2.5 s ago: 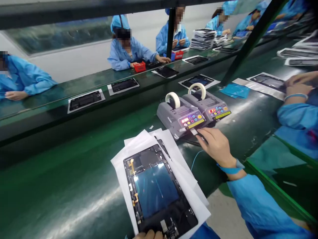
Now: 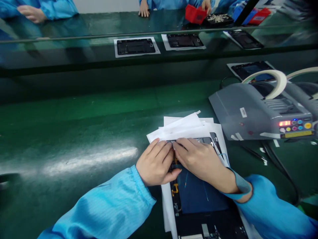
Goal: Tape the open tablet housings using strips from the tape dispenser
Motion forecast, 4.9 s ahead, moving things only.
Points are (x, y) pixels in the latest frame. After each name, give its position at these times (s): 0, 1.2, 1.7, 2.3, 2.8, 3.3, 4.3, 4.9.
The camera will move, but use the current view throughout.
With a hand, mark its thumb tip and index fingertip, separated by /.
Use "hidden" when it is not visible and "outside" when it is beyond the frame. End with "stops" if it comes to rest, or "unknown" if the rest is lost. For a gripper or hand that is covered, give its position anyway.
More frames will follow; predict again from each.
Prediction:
white tape strip: hidden (259, 134) (216, 174) (196, 188) (184, 184) (184, 183) (177, 163) (177, 161)
left hand: (181, 169)/(176, 151) (160, 157)/(171, 143) unknown
right hand: (179, 148)/(177, 149) (266, 143)/(265, 136) (224, 171)/(217, 166) (199, 179)/(186, 166) (188, 178)/(181, 159) (188, 177)/(180, 159) (193, 166)/(179, 163) (190, 161)/(180, 161)

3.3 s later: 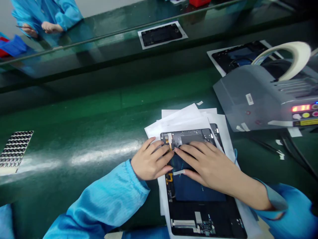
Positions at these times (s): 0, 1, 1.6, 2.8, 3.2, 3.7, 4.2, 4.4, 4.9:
white tape strip: (178, 173) (171, 154) (172, 152) (174, 152) (174, 151) (178, 150) (182, 149) hidden hidden
white tape strip: hidden hidden hidden hidden hidden (293, 130) (300, 143) (222, 163) (212, 163)
left hand: (173, 169)/(173, 153) (173, 165)/(177, 151) (174, 166)/(177, 151) (175, 165)/(175, 152) (173, 164)/(175, 155) (165, 156)/(177, 150) (177, 156)/(183, 151) (211, 149)/(200, 147) (205, 144)/(197, 146)
right hand: (184, 168)/(176, 150) (186, 157)/(173, 154) (185, 152)/(175, 152) (189, 154)/(176, 153) (186, 156)/(179, 154) (273, 159)/(298, 143) (284, 160)/(281, 148) (233, 166)/(228, 157) (218, 161)/(210, 149)

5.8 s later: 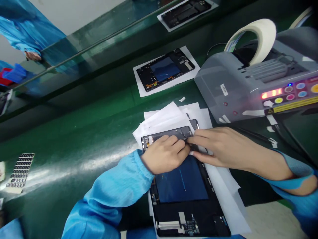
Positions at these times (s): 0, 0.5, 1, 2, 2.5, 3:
white tape strip: (191, 153) (192, 155) (191, 155) (192, 157) (191, 156) (187, 145)

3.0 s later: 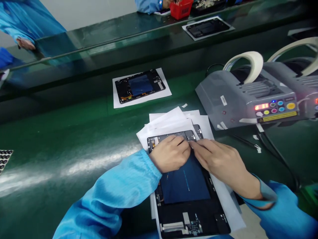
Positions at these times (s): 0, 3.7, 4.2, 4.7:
open tablet housing on white sheet: (141, 86) hidden (184, 173) (190, 180)
white tape strip: hidden (255, 125) (247, 138) (191, 161)
right hand: (197, 147)/(191, 143) (264, 164)/(274, 147) (252, 145)/(245, 144) (203, 164)/(192, 155)

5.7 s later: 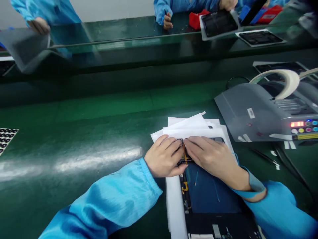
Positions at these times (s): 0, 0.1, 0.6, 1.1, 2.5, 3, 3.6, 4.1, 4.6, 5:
white tape strip: hidden hidden hidden hidden hidden (195, 184) (192, 177) (201, 167) (187, 158) (190, 158)
left hand: (189, 164)/(184, 149) (189, 164)/(184, 149) (188, 163)/(184, 149) (188, 163)/(184, 149) (180, 158)/(186, 147) (186, 177)/(184, 160) (188, 191)/(187, 157) (188, 177)/(190, 156) stops

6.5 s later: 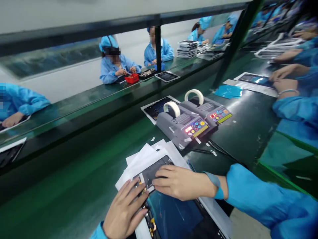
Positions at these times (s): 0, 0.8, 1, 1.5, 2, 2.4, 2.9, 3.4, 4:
white tape strip: (198, 140) (201, 151) (187, 185) (191, 187) (178, 191) (179, 189) (176, 182) (175, 185) (174, 189)
left hand: (145, 209)/(150, 193) (140, 203)/(150, 190) (141, 206)/(152, 192) (171, 173)/(167, 172) (172, 176)/(168, 175) (171, 175)/(170, 172) (175, 182)/(173, 177) stops
right hand: (163, 188)/(159, 188) (205, 156)/(200, 156) (192, 188)/(186, 187) (193, 187)/(187, 179) (178, 186)/(176, 171) (182, 187)/(175, 174) (176, 180)/(172, 171) (176, 182)/(177, 174) (175, 188)/(176, 173)

